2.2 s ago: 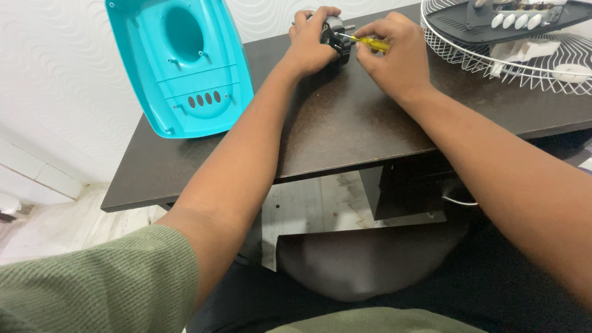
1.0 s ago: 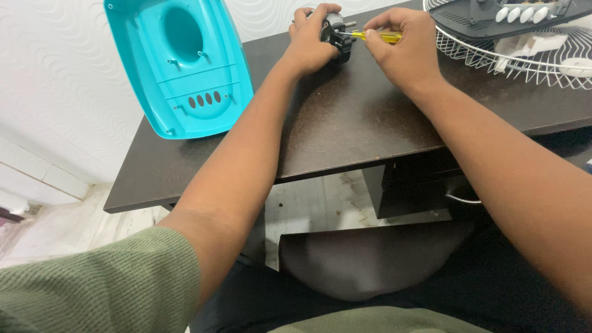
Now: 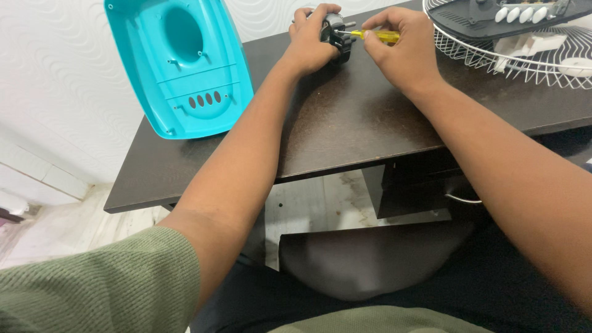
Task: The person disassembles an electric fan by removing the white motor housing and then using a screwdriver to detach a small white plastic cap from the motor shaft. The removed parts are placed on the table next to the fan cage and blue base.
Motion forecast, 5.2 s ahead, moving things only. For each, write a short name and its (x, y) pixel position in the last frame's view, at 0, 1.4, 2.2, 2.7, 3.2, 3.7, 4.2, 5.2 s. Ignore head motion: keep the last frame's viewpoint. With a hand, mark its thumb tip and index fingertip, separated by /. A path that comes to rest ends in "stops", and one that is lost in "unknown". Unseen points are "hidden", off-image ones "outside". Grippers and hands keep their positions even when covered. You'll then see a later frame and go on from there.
left hand: (334, 54)/(335, 11) (335, 54)/(335, 10) (312, 9)/(312, 7) outside/(316, 24) outside/(322, 33) (320, 1)/(323, 31) (319, 12)/(321, 27) (316, 12)/(309, 21)
right hand: (370, 35)/(367, 29) (358, 42)/(363, 35) (359, 43)/(362, 37) (361, 39)/(360, 35) (359, 40)/(362, 33) (357, 34)/(363, 35) (355, 32)/(361, 34) (357, 40)/(361, 36)

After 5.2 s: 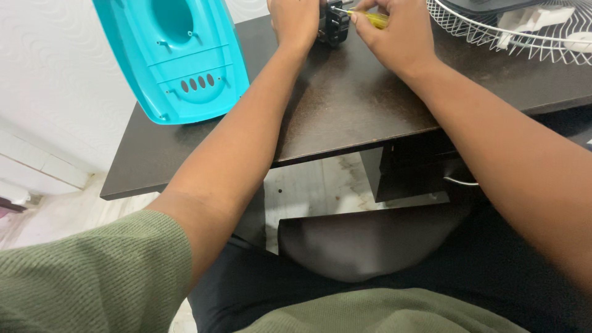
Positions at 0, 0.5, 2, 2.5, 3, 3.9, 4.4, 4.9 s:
yellow-handled screwdriver: (365, 17) (366, 14) outside (380, 7) (381, 8) stops
left hand: outside/(306, 0) outside/(313, 3) outside/(333, 9) outside/(335, 9) outside (357, 32)/outside stops
right hand: (357, 19)/(361, 14) (361, 20)/(362, 13) (356, 14)/(362, 10) (351, 15)/(355, 16) outside/(416, 1) (372, 10)/(373, 15) stops

